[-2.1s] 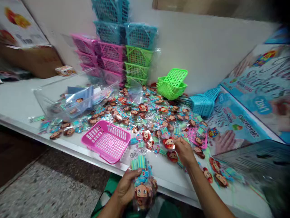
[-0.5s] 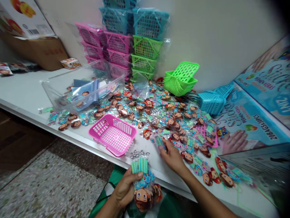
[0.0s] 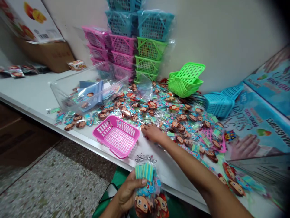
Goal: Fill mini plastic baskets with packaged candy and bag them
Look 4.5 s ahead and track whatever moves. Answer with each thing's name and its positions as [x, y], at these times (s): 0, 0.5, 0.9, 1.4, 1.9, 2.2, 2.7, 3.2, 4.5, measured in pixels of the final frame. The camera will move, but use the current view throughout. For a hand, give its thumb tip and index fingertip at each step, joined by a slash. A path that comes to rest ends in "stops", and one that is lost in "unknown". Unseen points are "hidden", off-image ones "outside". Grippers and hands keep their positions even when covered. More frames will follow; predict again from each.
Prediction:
bundle of cartoon candy packets: [147, 189] [147, 184] [148, 185] [147, 182] [144, 179] [146, 179] [148, 182] [150, 197] [140, 191]
red-haired cartoon candy packet: hidden [162, 123] [173, 139] [155, 154] hidden hidden hidden hidden hidden
brown-haired cartoon candy packet: hidden hidden hidden hidden [158, 121] [168, 120] [175, 126] [146, 194] hidden
left hand: [147, 182]/[149, 173] [147, 177]/[149, 170] [148, 177]/[150, 168] [148, 177]/[149, 167] [145, 175]/[146, 167] [147, 172]/[148, 165] [150, 175]/[150, 170] [149, 177]/[155, 172] [142, 179]/[143, 171]
right hand: [147, 134]/[142, 130] [165, 117]/[169, 121] [172, 129]/[178, 134] [150, 141]/[153, 151] [161, 119]/[160, 118] [171, 114]/[170, 114] [180, 110]/[178, 114] [161, 188]/[153, 182] [163, 161]/[155, 155]

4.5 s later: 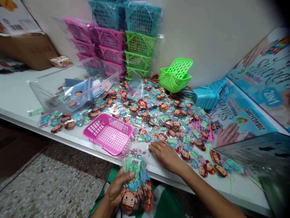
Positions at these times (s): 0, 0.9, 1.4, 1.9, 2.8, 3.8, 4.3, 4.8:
bundle of cartoon candy packets: [135, 184] [136, 187] [133, 189] [136, 188] [145, 187] [145, 188] stops
red-haired cartoon candy packet: hidden hidden hidden [165, 141] [165, 141] [176, 142] hidden hidden
red-haired cartoon candy packet: hidden hidden hidden hidden hidden hidden [177, 147] [180, 139]
left hand: [136, 173]/[137, 165] [135, 176]/[136, 173] [132, 179]/[134, 173] [135, 176]/[139, 172] [143, 172]/[148, 168] [143, 178]/[146, 173] [142, 177]/[146, 169] [141, 182]/[147, 169]
right hand: [156, 154]/[149, 149] [147, 164]/[143, 169] [145, 145]/[143, 144] [150, 169]/[149, 171] [152, 188]/[142, 173] [186, 134]/[181, 130] [160, 162]/[156, 160] [186, 130]/[180, 132]

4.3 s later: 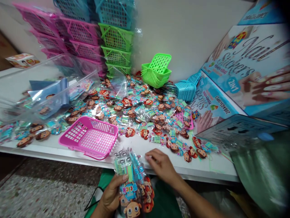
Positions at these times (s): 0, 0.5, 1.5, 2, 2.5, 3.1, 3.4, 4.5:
bundle of cartoon candy packets: [132, 185] [132, 188] [128, 184] [129, 180] [131, 180] [126, 180] [130, 181] [127, 185]
red-haired cartoon candy packet: [162, 140] [165, 132] hidden hidden hidden hidden hidden hidden
brown-haired cartoon candy packet: hidden hidden hidden [158, 110] [140, 165] hidden hidden hidden
brown-haired cartoon candy packet: hidden hidden hidden hidden hidden [140, 111] [150, 114] hidden
left hand: [130, 176]/[135, 166] [130, 180]/[136, 167] [125, 180]/[132, 171] [125, 178]/[132, 166] [127, 176]/[133, 164] [123, 177]/[130, 163] [125, 176]/[132, 163] [124, 181]/[132, 166]
right hand: [147, 158]/[144, 156] [169, 123]/[165, 125] [144, 129]/[148, 130] [165, 103]/[163, 107] [140, 153]/[142, 159] [146, 108]/[144, 108] [154, 100]/[156, 102] [136, 156]/[139, 167]

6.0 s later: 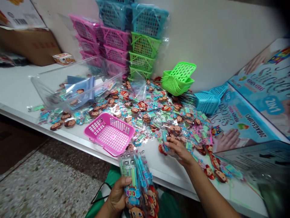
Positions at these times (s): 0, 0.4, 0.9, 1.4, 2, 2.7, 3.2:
bundle of cartoon candy packets: [137, 185] [139, 187] [137, 189] [136, 189] [141, 192] [139, 186] [142, 186]
red-haired cartoon candy packet: [164, 142] [152, 167] hidden hidden hidden hidden hidden
brown-haired cartoon candy packet: [137, 142] [137, 142] [137, 142] [140, 145] [156, 183] hidden hidden
red-haired cartoon candy packet: hidden [162, 144] [162, 144] [162, 144] [162, 144] [162, 144] [168, 139]
left hand: [132, 180]/[141, 175] [133, 180]/[142, 175] [132, 181]/[140, 173] [132, 183]/[140, 168] [138, 193]/[147, 174] [133, 177]/[140, 172] [137, 178]/[143, 170]
right hand: [165, 142]/[164, 141] [155, 169]/[153, 168] [151, 169]/[151, 172] [146, 143]/[142, 139] [163, 187]/[165, 183] [160, 139]/[160, 137] [167, 134]/[167, 135]

